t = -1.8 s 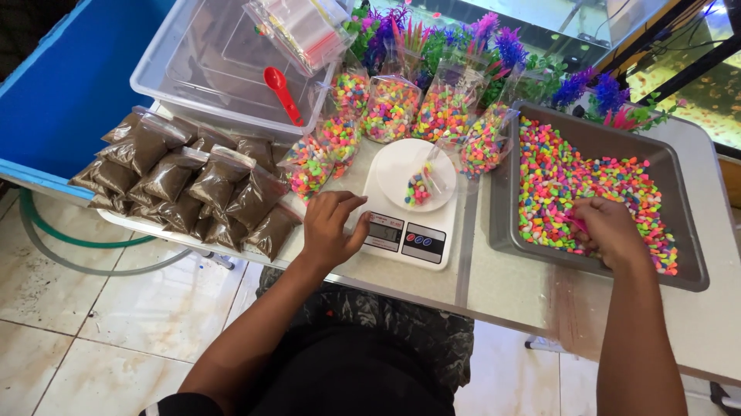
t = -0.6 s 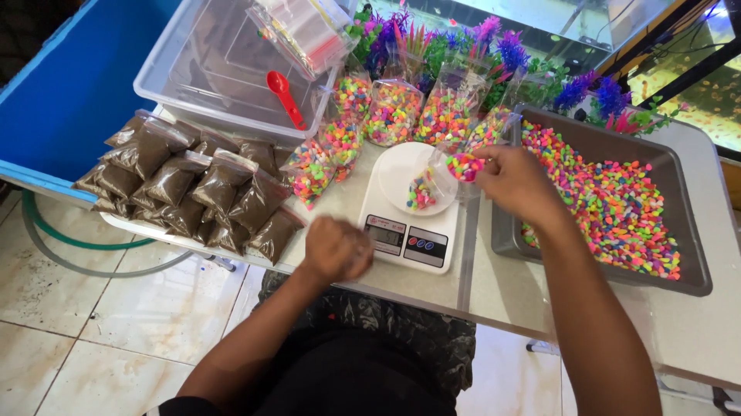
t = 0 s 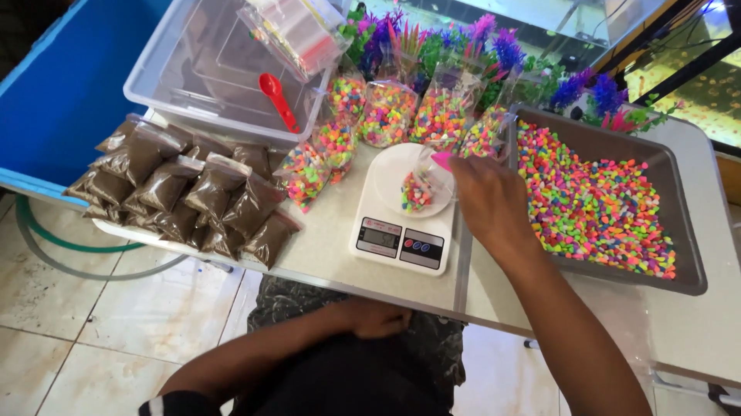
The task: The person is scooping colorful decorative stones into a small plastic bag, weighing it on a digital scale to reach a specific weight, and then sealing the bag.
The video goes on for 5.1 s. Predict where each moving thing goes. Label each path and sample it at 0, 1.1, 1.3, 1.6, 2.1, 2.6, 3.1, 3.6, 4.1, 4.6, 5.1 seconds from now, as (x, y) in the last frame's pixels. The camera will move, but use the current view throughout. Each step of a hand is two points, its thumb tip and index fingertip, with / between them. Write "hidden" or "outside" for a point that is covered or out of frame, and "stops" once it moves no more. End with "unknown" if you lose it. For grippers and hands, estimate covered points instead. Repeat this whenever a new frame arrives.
pink plastic scoop: (445, 161) (563, 201) (560, 201) (557, 212) (557, 211) (555, 213) (554, 209) (549, 209) (472, 177) (463, 166) (451, 160)
left hand: (404, 327)/(401, 330) (354, 319)/(358, 315) (351, 316)/(355, 310) (381, 312)/(383, 303) (383, 318)/(385, 306) (375, 326)/(366, 330) (342, 210)/(320, 232) (343, 225)/(325, 238) (345, 225)/(330, 238) stops
right hand: (463, 176)/(443, 157) (556, 199)/(555, 187) (551, 200)/(554, 194) (547, 220)/(542, 207) (548, 211)/(542, 203) (549, 212)/(544, 206) (556, 212)/(548, 206) (554, 201)/(547, 194) (483, 171)/(471, 163) (467, 179)/(459, 147) (481, 180)/(458, 167)

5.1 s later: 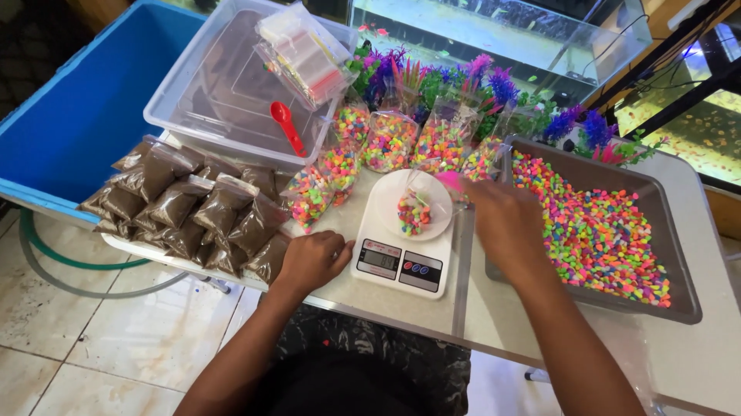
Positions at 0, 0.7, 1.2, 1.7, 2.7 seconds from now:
pink plastic scoop: (453, 181) (555, 210) (548, 173) (531, 204) (525, 251)
right hand: (481, 201)/(458, 188) (572, 227)/(562, 200) (556, 181)/(555, 164) (546, 210)/(524, 193) (547, 255)/(521, 248)

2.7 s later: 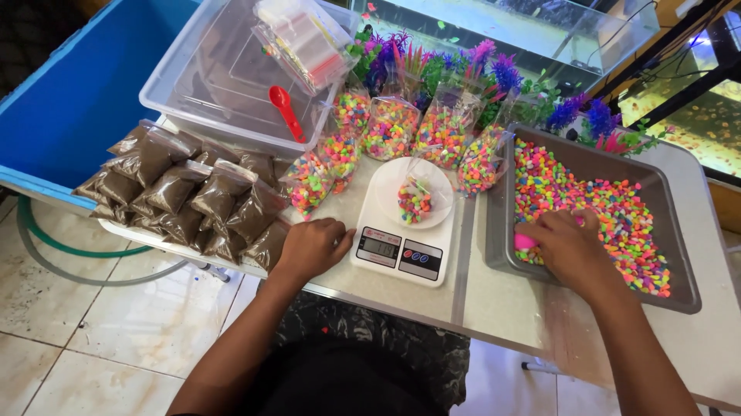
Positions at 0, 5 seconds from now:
pink plastic scoop: (526, 242) (573, 245)
right hand: (548, 246)/(522, 239) (576, 240)/(568, 232)

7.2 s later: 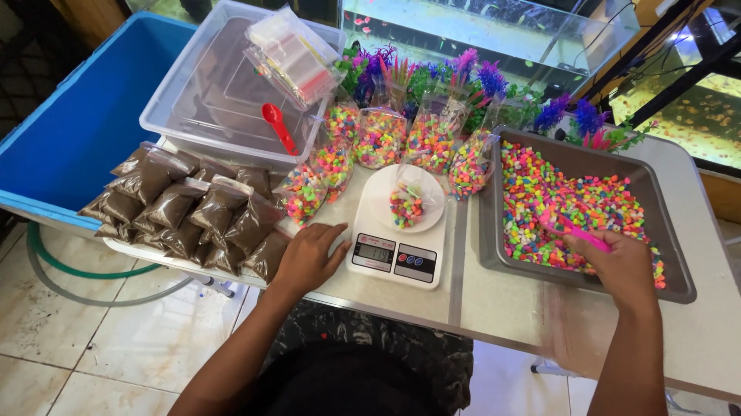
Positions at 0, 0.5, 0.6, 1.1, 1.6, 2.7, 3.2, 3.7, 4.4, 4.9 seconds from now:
pink plastic scoop: (575, 233) (488, 192) (470, 187) (449, 180) (450, 176) (592, 254) (580, 258) (570, 253) stops
right hand: (567, 238)/(573, 236) (488, 200)/(494, 201) (466, 199)/(474, 199) (445, 191)/(457, 182) (459, 186)/(467, 188) (593, 258)/(623, 260) (582, 263)/(578, 259) (559, 262)/(558, 257) (558, 235)/(558, 256) (560, 235)/(583, 264)

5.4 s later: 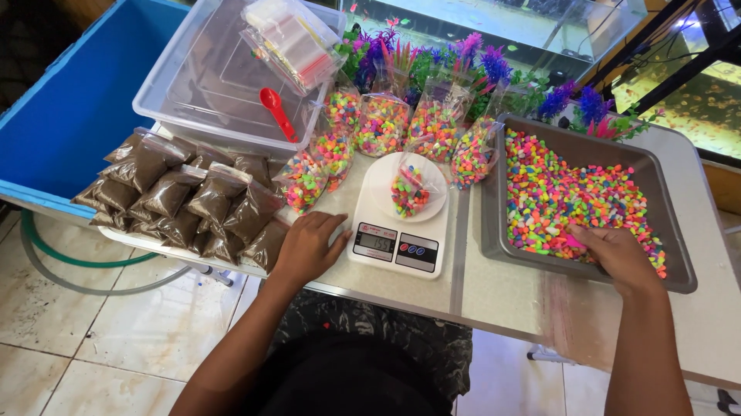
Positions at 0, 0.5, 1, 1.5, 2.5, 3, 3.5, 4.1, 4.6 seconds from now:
pink plastic scoop: (574, 240) (573, 239) (573, 227) (516, 196) (447, 168) (449, 170) (452, 172) (452, 166) (504, 162)
left hand: (349, 234)/(346, 216) (348, 233)/(345, 216) (348, 234)/(345, 216) (348, 234)/(345, 216) (349, 233)/(346, 218) (347, 234)/(346, 218) (348, 233)/(346, 217) (352, 239)/(351, 219) (396, 288)/(382, 238)
right hand: (571, 227)/(568, 234) (572, 225)/(568, 231) (576, 214)/(596, 243) (527, 190)/(524, 204) (457, 167)/(460, 182) (458, 173)/(463, 187) (458, 175)/(463, 186) (466, 174)/(475, 185) (517, 173)/(517, 176)

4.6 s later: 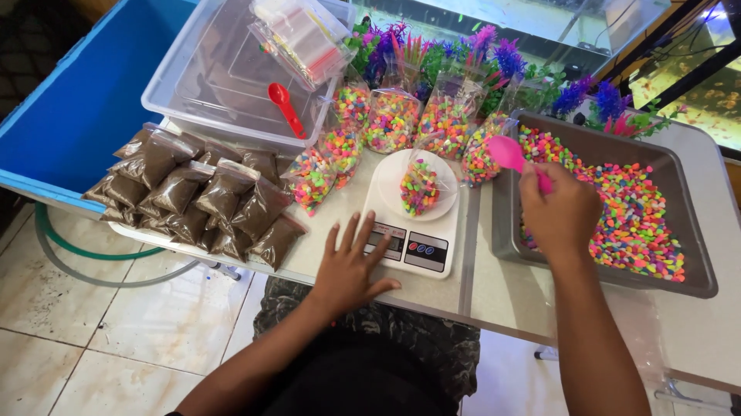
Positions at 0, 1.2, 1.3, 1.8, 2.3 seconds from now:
pink plastic scoop: (518, 161) (566, 188) (563, 190) (555, 187) (590, 204)
left hand: (404, 287)/(391, 237) (389, 281)/(375, 234) (380, 268)/(359, 218) (366, 263)/(352, 229) (365, 265)/(352, 233)
right hand: (531, 171)/(531, 175) (578, 192)/(571, 213) (574, 196)/(569, 209) (562, 205)/(569, 185) (600, 199)/(617, 212)

